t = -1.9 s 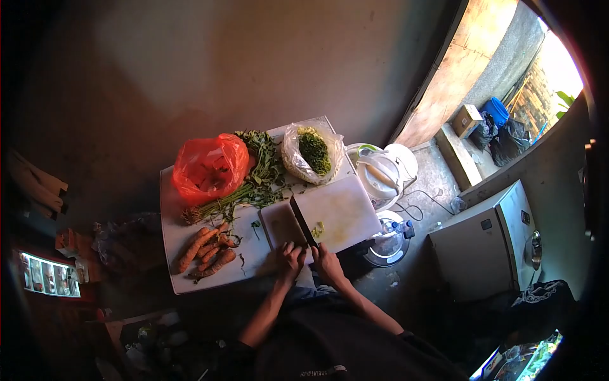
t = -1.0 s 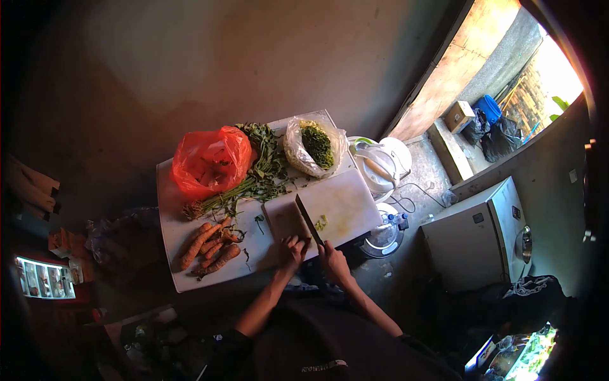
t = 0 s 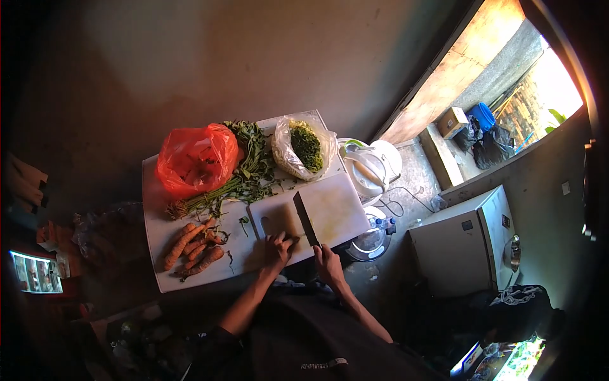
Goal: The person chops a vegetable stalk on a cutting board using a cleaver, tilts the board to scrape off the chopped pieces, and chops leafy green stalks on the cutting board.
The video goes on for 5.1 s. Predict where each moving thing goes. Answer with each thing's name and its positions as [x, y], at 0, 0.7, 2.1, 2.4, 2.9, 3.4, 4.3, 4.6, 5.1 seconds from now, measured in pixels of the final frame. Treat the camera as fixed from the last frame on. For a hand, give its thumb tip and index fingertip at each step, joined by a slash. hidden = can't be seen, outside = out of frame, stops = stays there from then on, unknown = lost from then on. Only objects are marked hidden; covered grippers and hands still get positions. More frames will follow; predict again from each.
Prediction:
right hand: [317, 247]/[320, 254] [310, 253]/[313, 257] [305, 250]/[309, 252] [303, 244]/[307, 246] [302, 244]/[306, 244] [307, 248]/[311, 251] [305, 250]/[309, 251] [302, 250]/[305, 252] [306, 240]/[308, 243]

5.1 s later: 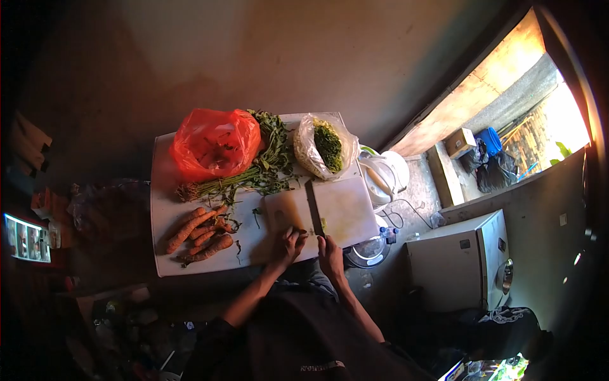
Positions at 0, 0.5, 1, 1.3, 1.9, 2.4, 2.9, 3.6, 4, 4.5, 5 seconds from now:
cleaver with dark blade: [315, 209] [326, 216] [343, 221] [333, 224] [343, 228] [333, 226] [332, 223] [356, 223] [361, 220] [399, 203] [386, 153]
white plastic cutting board: [321, 217] [321, 217] [321, 217] [321, 217] [321, 217] [321, 217] [321, 217] [321, 217] [321, 217] [321, 217] [319, 147]
left hand: [305, 239]/[301, 232] [310, 242]/[309, 236] [315, 239]/[316, 231] [308, 240]/[312, 230] [283, 230]/[278, 226] [271, 232]/[263, 226] [278, 235]/[266, 233] [277, 235]/[266, 233] [287, 229]/[288, 230] [258, 221]/[258, 219] [240, 145]/[241, 151]
right hand: [321, 238]/[322, 241] [332, 248]/[328, 249] [345, 250]/[344, 254] [336, 253]/[336, 257] [345, 259]/[341, 261] [336, 258]/[331, 265] [334, 255]/[329, 259] [354, 253]/[348, 257] [360, 249]/[352, 249] [394, 238]/[383, 236] [394, 187]/[379, 190]

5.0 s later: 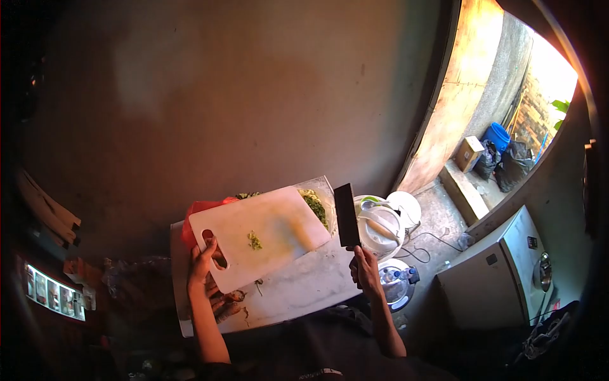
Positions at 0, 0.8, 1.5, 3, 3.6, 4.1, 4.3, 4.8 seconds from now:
cleaver with dark blade: [346, 216] [279, 222] [323, 214] [364, 204] [366, 223] [359, 197] [350, 181] [345, 164]
white plastic cutting board: [260, 236] [279, 211] [278, 207] [302, 278] [320, 289] stops
left hand: [213, 239]/[218, 242] [228, 209]/[228, 208] [233, 201]/[229, 200] [255, 289]/[255, 290] [279, 293]/[280, 297] [285, 284]/[277, 285] [293, 227]/[285, 225] [284, 204]/[281, 208]
right hand: [358, 247]/[348, 251] [308, 243]/[301, 254] [334, 229]/[329, 239] [368, 234]/[365, 238] [368, 251]/[367, 257] [349, 227]/[354, 227] [335, 211]/[347, 206] [339, 196]/[341, 193]

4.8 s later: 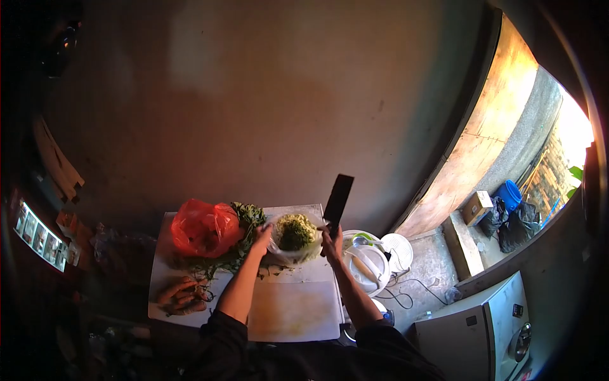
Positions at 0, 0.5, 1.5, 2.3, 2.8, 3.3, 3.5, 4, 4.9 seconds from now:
cleaver with dark blade: [338, 200] [341, 197] [346, 200] [334, 246] [285, 267] [273, 281] [273, 279] [281, 278] [285, 278]
clear plastic bag of chopped greens: [295, 235] [301, 236] [305, 242] [298, 245] stops
bunch of leafy green stalks: [242, 243] [242, 243] [242, 243] [242, 243] [242, 243] [222, 254] [216, 250] [208, 227] [226, 242]
left hand: [272, 223]/[269, 226] [273, 229]/[270, 232] [277, 234]/[273, 238] [212, 266]/[210, 259] [199, 268]/[195, 253] [190, 262]/[188, 250] [192, 261]/[189, 250] [192, 245]/[195, 246] [204, 262]/[199, 255]
right hand: [324, 230]/[327, 227] [335, 226]/[335, 225] [341, 232]/[342, 231] [327, 276]/[327, 274] [280, 297]/[283, 300] [273, 308]/[276, 315] [274, 306]/[277, 313] [280, 305]/[282, 311] [287, 305]/[288, 312]

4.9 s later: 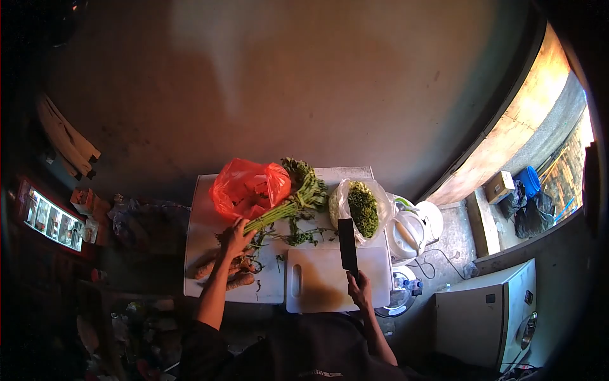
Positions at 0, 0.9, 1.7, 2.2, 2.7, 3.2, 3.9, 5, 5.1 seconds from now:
cleaver with dark blade: [347, 245] [343, 245] [337, 244] [339, 246] [339, 246] [340, 246] [342, 243] [352, 253] [357, 256]
thin single green stalk: [274, 236] [274, 236] [275, 236] [287, 236] [282, 241] [277, 226] [272, 226] [317, 264] [317, 264]
left hand: [255, 230]/[248, 223] [239, 236]/[234, 224] [269, 244]/[267, 240] [280, 247]/[279, 244] [268, 250]/[268, 242] [258, 232]/[258, 222] [262, 221]/[259, 215] [324, 288]/[324, 280] [317, 284]/[317, 276]
right hand: [349, 274]/[349, 280] [348, 271]/[351, 278] [343, 270]/[346, 278] [344, 272]/[347, 278] [344, 273]/[347, 280] [345, 272]/[348, 278] [346, 270]/[349, 277] [356, 281]/[356, 287] [359, 284]/[358, 290]

